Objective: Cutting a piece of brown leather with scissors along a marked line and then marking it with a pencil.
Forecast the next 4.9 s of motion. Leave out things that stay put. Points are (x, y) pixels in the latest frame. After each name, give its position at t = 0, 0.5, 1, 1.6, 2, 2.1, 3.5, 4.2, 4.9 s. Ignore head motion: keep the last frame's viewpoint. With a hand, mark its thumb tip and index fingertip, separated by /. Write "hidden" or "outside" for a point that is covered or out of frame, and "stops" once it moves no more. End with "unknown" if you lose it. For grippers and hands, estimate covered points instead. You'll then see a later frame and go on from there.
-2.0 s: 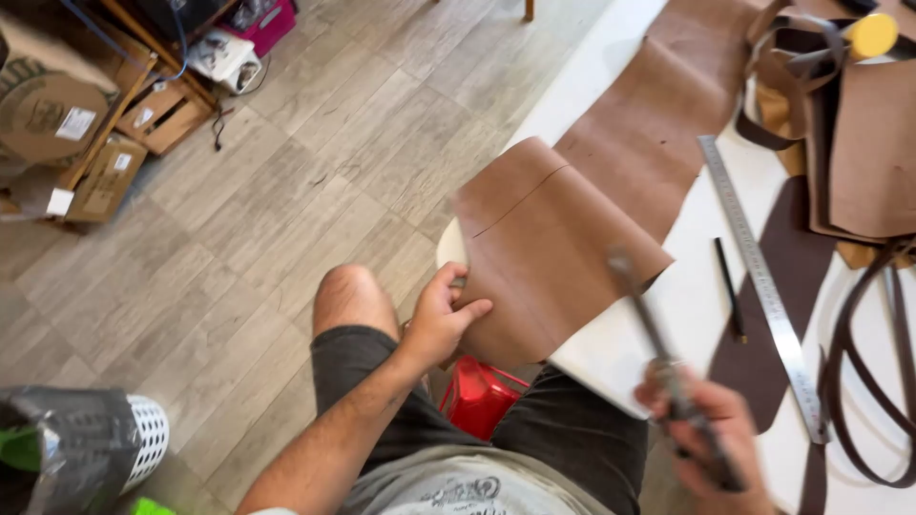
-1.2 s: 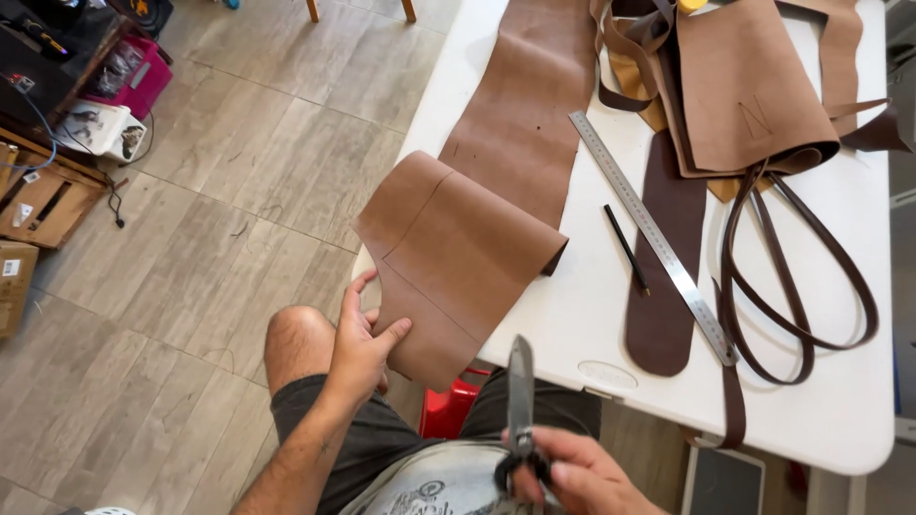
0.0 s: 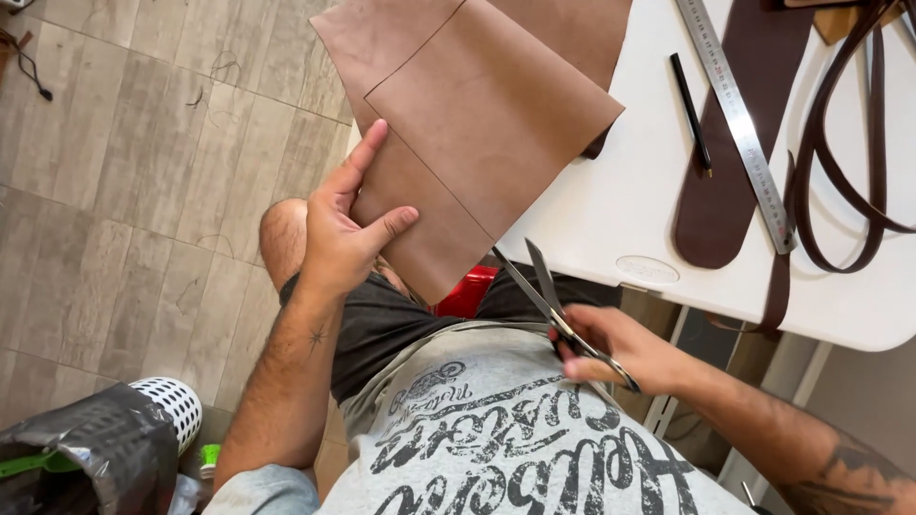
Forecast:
metal scissors: (555, 315) (523, 280) (520, 277) (521, 284) (524, 290) (523, 290) (518, 293) (516, 292) (518, 301)
large brown leather sheet: (487, 107) (484, 124) (481, 129) (480, 132) (477, 138) (476, 139) (476, 151) (483, 158) (482, 161)
left hand: (420, 211)/(380, 124) (420, 227)/(372, 140) (419, 228)/(374, 143) (419, 234)/(373, 147) (415, 234)/(370, 152) (414, 235)/(369, 152) (417, 256)/(368, 171) (429, 272)/(382, 185) (429, 274)/(381, 187)
right hand: (565, 377)/(554, 350) (534, 323)/(531, 311) (530, 323)/(529, 311) (531, 325)/(526, 309) (538, 328)/(533, 322) (539, 328)/(535, 324) (530, 331)/(524, 319) (528, 334)/(532, 328) (535, 334)/(528, 328)

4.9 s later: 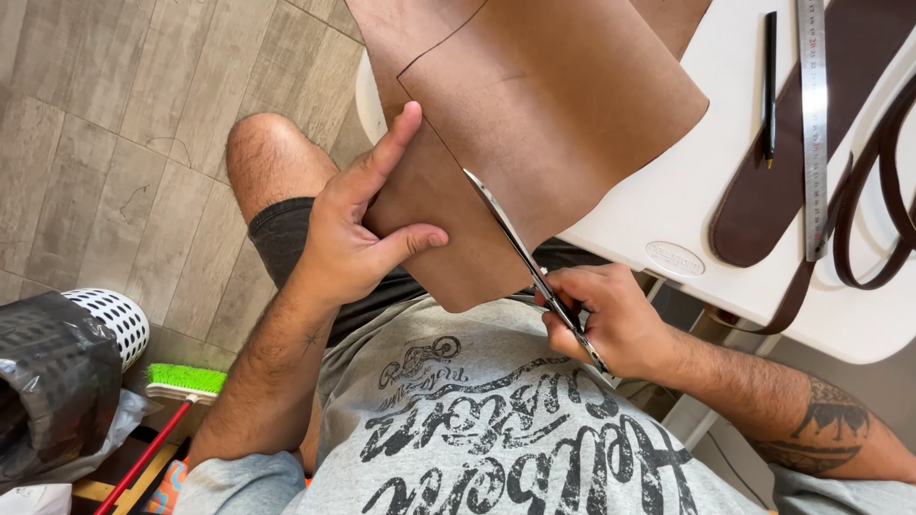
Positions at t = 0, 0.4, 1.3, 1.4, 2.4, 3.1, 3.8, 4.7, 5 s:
metal scissors: (537, 276) (531, 280) (517, 268) (516, 266) (523, 275) (521, 272) (514, 265) (512, 270) (504, 264)
large brown leather sheet: (541, 107) (542, 100) (533, 100) (534, 103) (534, 109) (528, 108) (520, 110) stops
left hand: (450, 235)/(408, 119) (444, 196)/(410, 86) (447, 218)/(412, 95) (451, 220)/(417, 97) (454, 230)/(420, 105) (450, 225)/(412, 93) (453, 229)/(416, 96) (437, 215)/(395, 77) (439, 218)/(398, 81)
right hand: (550, 314)/(543, 306) (540, 317)/(535, 308) (536, 314)/(523, 296) (535, 310)/(552, 303) (540, 309)/(540, 296) (532, 314)/(545, 307) (522, 304)/(534, 289) (514, 314)/(535, 298) (499, 338)/(529, 295)

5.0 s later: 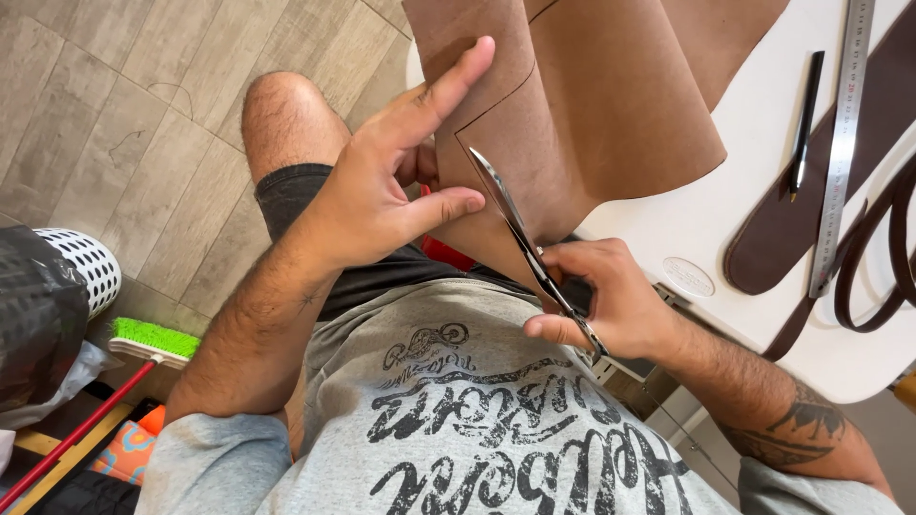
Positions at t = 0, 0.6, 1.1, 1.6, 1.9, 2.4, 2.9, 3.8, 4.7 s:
metal scissors: (535, 257) (529, 249) (529, 255) (524, 259) (521, 251) (522, 250) (519, 248) (514, 251) (511, 238)
left hand: (488, 199)/(479, 50) (492, 202)/(483, 50) (499, 214)/(484, 60) (477, 194)/(458, 51) (482, 203)/(465, 56) (476, 207)/(468, 59) (483, 218)/(465, 52) (488, 227)/(405, 20) (489, 226)/(394, 5)
right hand: (523, 330)/(554, 292) (520, 303)/(541, 277) (528, 300)/(553, 291) (522, 307)/(541, 285) (533, 301)/(540, 282) (549, 301)/(540, 277) (541, 300)/(527, 273) (546, 302)/(529, 275) (549, 289)/(524, 255)

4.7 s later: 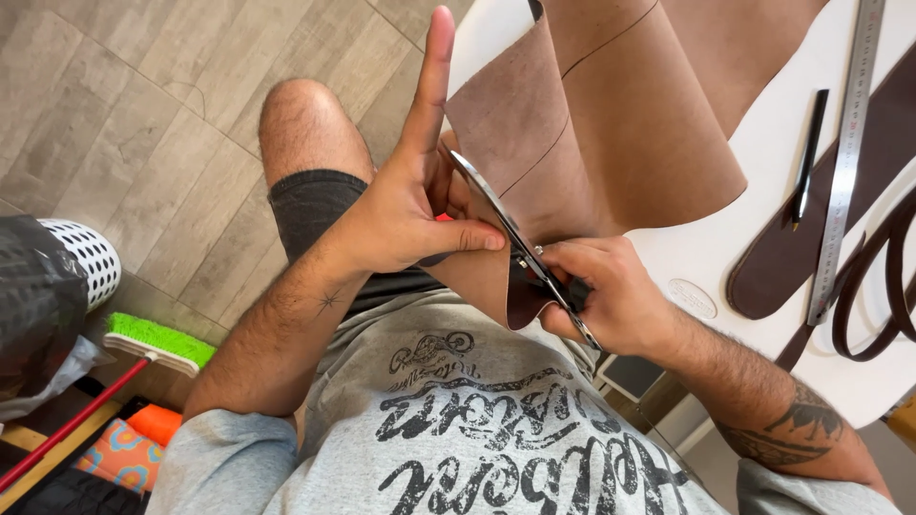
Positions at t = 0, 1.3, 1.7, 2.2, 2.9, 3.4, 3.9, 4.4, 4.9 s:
metal scissors: (525, 252) (474, 194) (450, 188) (514, 203) (817, 376) (769, 325) (663, 352) (597, 330) (595, 383)
large brown leather sheet: (615, 122) (670, 86) (642, 85) (643, 103) (643, 103) (660, 144) (722, 115) (729, 145) (677, 197)
small brown leather offcut: hidden (444, 247) (411, 253) (396, 212) outside outside outside hidden hidden
left hand: (512, 240)/(434, 28) (438, 232)/(373, 39) (423, 215)/(373, 65) (346, 149)/(240, 8) outside (704, 128)/(745, 28) outside (595, 225)/(576, 149) (526, 221)/(526, 226)
right hand: (560, 303)/(537, 269) (491, 247)/(501, 227) (474, 251)/(476, 224) (505, 268)/(507, 234) (752, 426)/(734, 353) (711, 358)/(707, 311) (618, 379)/(616, 343) (554, 357)/(564, 329) (561, 412)/(566, 400)

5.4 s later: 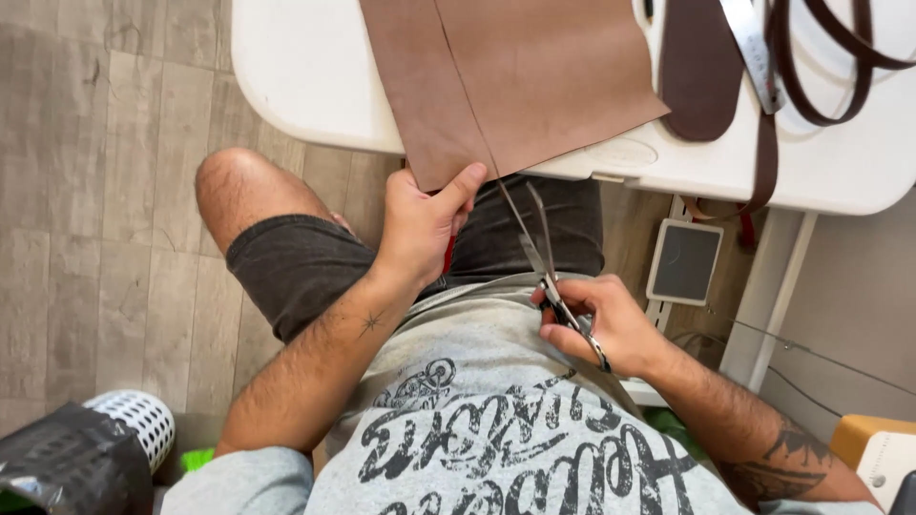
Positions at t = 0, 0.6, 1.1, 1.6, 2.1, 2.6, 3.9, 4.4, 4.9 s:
metal scissors: (550, 286) (521, 247) (508, 236) stops
large brown leather sheet: (515, 79) (509, 98) (504, 100) (501, 103) stops
left hand: (484, 164)/(466, 201) (477, 176)/(463, 170) (477, 180)/(475, 186) (474, 183)/(474, 191) (473, 183)/(470, 190) (467, 180)/(467, 187) (474, 193)/(439, 135) (473, 194)/(439, 137) (479, 203)/(437, 139)
right hand: (538, 331)/(540, 319) (506, 295)/(504, 271) (490, 279)/(491, 259) (489, 280)/(488, 265) (493, 277)/(490, 269) (496, 279)/(494, 272) (503, 285)/(507, 285) (505, 286)/(506, 285) (499, 286)/(497, 277)

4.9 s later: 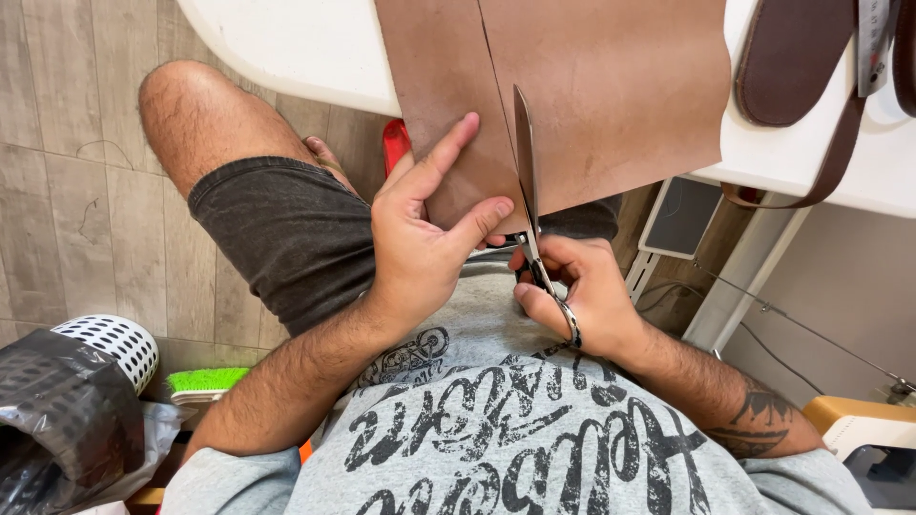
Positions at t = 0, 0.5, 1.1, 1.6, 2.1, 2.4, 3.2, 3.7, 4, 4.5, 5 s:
metal scissors: (532, 236) (533, 235) (531, 234) (557, 269) (589, 291) (568, 277) (548, 232) (546, 232) (546, 232) (544, 233) (550, 247)
large brown leather sheet: (558, 100) (557, 107) (556, 106) (552, 102) (546, 97) (548, 101) (577, 125) (575, 126) (574, 127) (573, 124) (583, 121)
left hand: (509, 202)/(465, 119) (509, 206)/(468, 126) (507, 207)/(469, 128) (489, 182)/(450, 97) (464, 166)/(454, 116) (463, 153)/(446, 96) (509, 207)/(466, 127) (509, 209)/(464, 129) (509, 208)/(462, 129) (507, 207)/(462, 129) (505, 170)/(476, 99)
right hand: (518, 288)/(516, 276) (523, 283)/(523, 282) (524, 284)/(525, 285) (561, 323)/(547, 315) (587, 341)/(584, 336) (572, 329)/(566, 323) (533, 284)/(559, 290) (533, 284)/(574, 291) (534, 288)/(568, 293) (539, 289)/(571, 297) (541, 295)/(565, 300)

